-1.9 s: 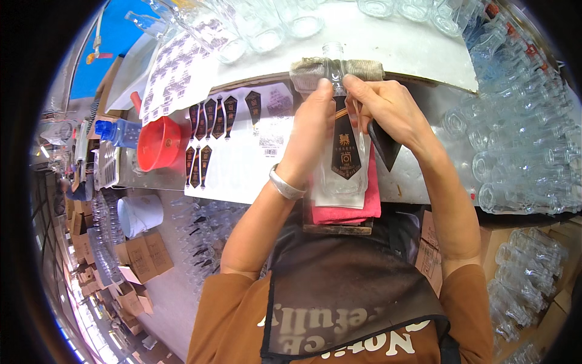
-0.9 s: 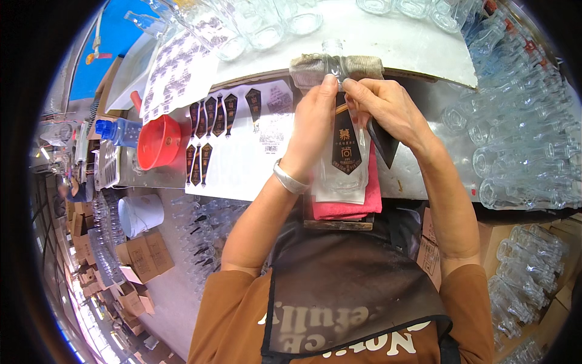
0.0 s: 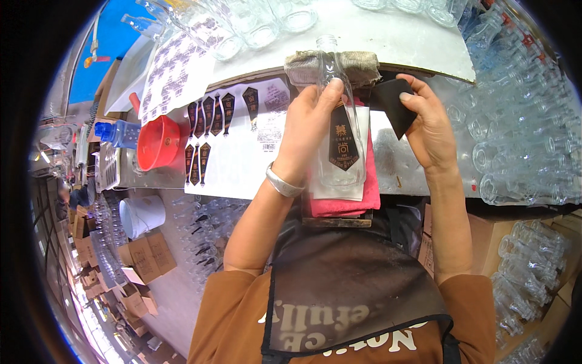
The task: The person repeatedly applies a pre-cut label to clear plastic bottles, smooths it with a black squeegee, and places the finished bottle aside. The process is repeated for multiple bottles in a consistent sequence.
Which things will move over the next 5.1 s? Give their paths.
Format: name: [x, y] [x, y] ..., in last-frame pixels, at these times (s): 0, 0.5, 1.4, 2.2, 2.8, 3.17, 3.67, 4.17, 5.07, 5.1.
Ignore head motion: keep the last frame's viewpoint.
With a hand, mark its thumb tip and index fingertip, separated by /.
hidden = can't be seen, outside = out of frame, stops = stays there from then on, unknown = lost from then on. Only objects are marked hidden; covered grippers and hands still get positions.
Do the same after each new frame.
clear bottle: [340, 129] [344, 130] [338, 124] [338, 125] [340, 119] [343, 120] [340, 117] [338, 113] [339, 123] [339, 123]
black squeegee: [397, 105] [354, 61] [346, 169] [368, 198] [383, 215] [401, 210] hidden hidden [380, 179] [380, 179]
black tie-shaped label: [342, 138] [347, 139] [344, 130] [341, 136] [340, 127] [342, 127] [339, 125] hidden hidden hidden
clear barcode label: [267, 139] [267, 139] [267, 139] [267, 139] [267, 139] [265, 159] [262, 181] [282, 169] [339, 137] [339, 137]
left hand: [331, 80]/[343, 95] [314, 86]/[336, 91] [343, 189]/[310, 127] [350, 181]/[313, 125] [343, 181]/[316, 131] [291, 158]/[268, 128] [265, 202]/[264, 188] [354, 186]/[348, 132] [334, 143]/[329, 105] [335, 143]/[329, 105]
right hand: [406, 89]/[395, 75] [360, 61]/[350, 40] [363, 169]/[352, 157] [379, 189]/[366, 178] [362, 175]/[368, 148] [384, 169]/[391, 149] [363, 184]/[371, 134] [357, 182]/[366, 132] [351, 130]/[355, 112] [351, 130]/[355, 112]

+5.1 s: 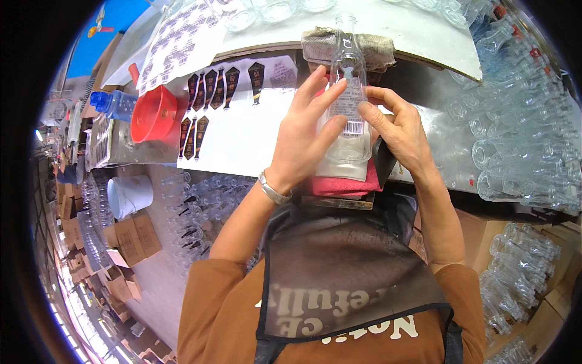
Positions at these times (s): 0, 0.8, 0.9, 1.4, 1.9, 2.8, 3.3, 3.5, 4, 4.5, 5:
clear bottle: [348, 102] [348, 98] [347, 98] [350, 99] [349, 102] [344, 98] [351, 96] [349, 103] [346, 100] [173, 239] [241, 214]
black squeegee: [385, 162] [385, 161] [388, 159] [392, 56] [348, 54] [347, 152] [371, 89] [340, 96] [359, 113] [379, 132] [384, 95]
right hand: [360, 109]/[363, 95] [361, 113]/[361, 96] [373, 105]/[368, 94] [385, 68]/[382, 52] [346, 61]/[343, 48] [371, 141]/[363, 129] [376, 106]/[373, 90] [345, 83]/[342, 70] [367, 183]/[359, 174] [396, 134]/[388, 112] [392, 86]/[385, 73]

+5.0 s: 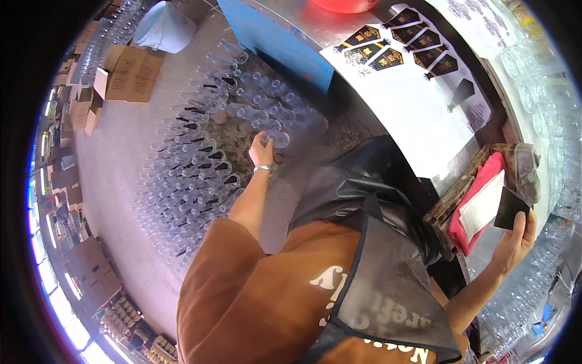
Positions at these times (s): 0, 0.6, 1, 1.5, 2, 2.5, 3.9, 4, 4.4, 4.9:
clear bottle: [549, 93] [549, 93] [549, 93] [545, 71] [501, 199] [503, 194] stops
black squeegee: [511, 209] [496, 208] [493, 206] [497, 236] [470, 248] [464, 255] [467, 263] [464, 268] [465, 262] [468, 265]
black tie-shaped label: [462, 93] [462, 93] [462, 93] [462, 93] [462, 93] [462, 93] [396, 100] [412, 125] [395, 130] [523, 185]
left hand: [271, 139]/[264, 131] [265, 116]/[249, 109] [504, 44]/outside [541, 97]/[535, 55] [503, 199]/[512, 166] [501, 198]/[502, 163] [416, 145]/[434, 118] [402, 169]/[432, 147] [395, 155]/[403, 151] [519, 209]/[525, 211]
right hand: [520, 214]/[523, 203] [504, 209]/[509, 198] [503, 208]/[509, 195] [510, 234]/[507, 224] [499, 216]/[498, 194] [485, 222]/[500, 208] [487, 237]/[495, 226] [486, 241]/[491, 232] stops

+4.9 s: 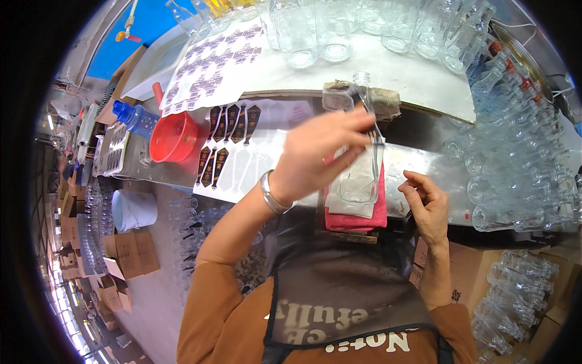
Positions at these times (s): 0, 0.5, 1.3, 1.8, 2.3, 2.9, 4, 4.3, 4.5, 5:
black squeegee: [411, 226] [394, 208] [390, 211] [387, 215] [387, 217] [387, 216] [388, 169] stops
black tie-shaped label: [364, 116] [361, 165] [361, 156] [362, 155] [361, 157] [360, 158] [359, 165] stops
left hand: [356, 148]/[363, 140] [360, 165]/[364, 130] [358, 170]/[344, 116] [351, 174]/[341, 137] [352, 175]/[343, 137] [349, 173]/[342, 139] [356, 114]/[349, 115] [360, 129]/[347, 114] [365, 147]/[347, 115] [363, 137]/[347, 116]
right hand: [405, 189]/[406, 174] [375, 168]/[379, 145] [371, 175]/[378, 144] [371, 176]/[374, 153] [370, 176]/[374, 154] [374, 175]/[372, 155] [369, 114]/[366, 134] stops

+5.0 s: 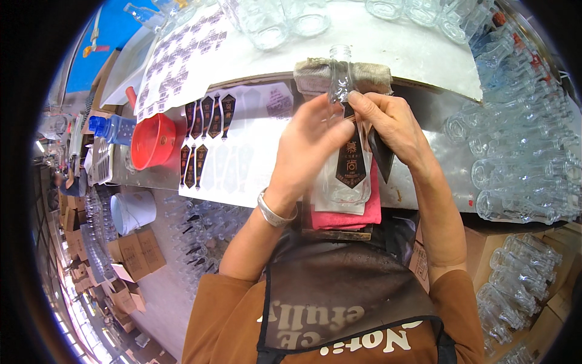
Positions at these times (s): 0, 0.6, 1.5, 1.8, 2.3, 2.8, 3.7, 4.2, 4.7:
black squeegee: [382, 156] [383, 158] [371, 85] [377, 72] [383, 166] [384, 169] [384, 175] [406, 120] [371, 101]
left hand: [347, 123]/[329, 98] [343, 100]/[336, 95] [348, 105]/[337, 94] [341, 89]/[342, 108] [332, 88]/[348, 109] [335, 94]/[351, 106] [340, 89]/[356, 104] [348, 103]/[354, 109] [328, 99]/[344, 105]
right hand: [353, 97]/[353, 120] [364, 94]/[356, 119] [373, 76]/[363, 55] [388, 65]/[382, 49] [378, 111]/[362, 88] [376, 119]/[355, 92] [379, 125]/[360, 94] [418, 108]/[408, 93] [385, 95]/[375, 68]

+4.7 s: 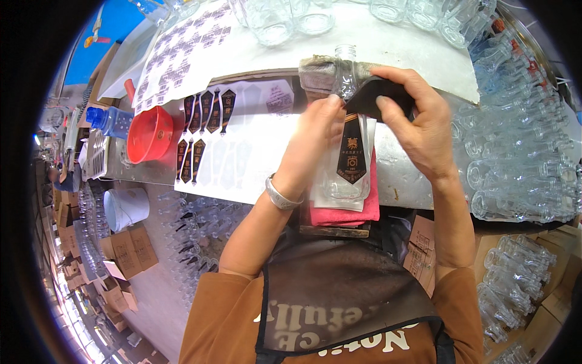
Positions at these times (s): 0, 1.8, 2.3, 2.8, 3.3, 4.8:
black squeegee: [375, 98] [370, 188] [408, 151] [379, 203] [383, 78] [381, 232]
black tie-shaped label: [352, 148] [347, 142] [348, 141] [349, 140] [350, 143] [344, 135]
left hand: [332, 96]/[346, 103] [341, 200]/[318, 132] [335, 197]/[339, 151] [337, 196]/[341, 152] [337, 197]/[324, 142] [341, 190]/[321, 141]
right hand: [388, 93]/[380, 67] [390, 188]/[378, 176] [408, 124]/[390, 118] [358, 164]/[363, 148] [379, 90]/[370, 65] [364, 188]/[371, 159]

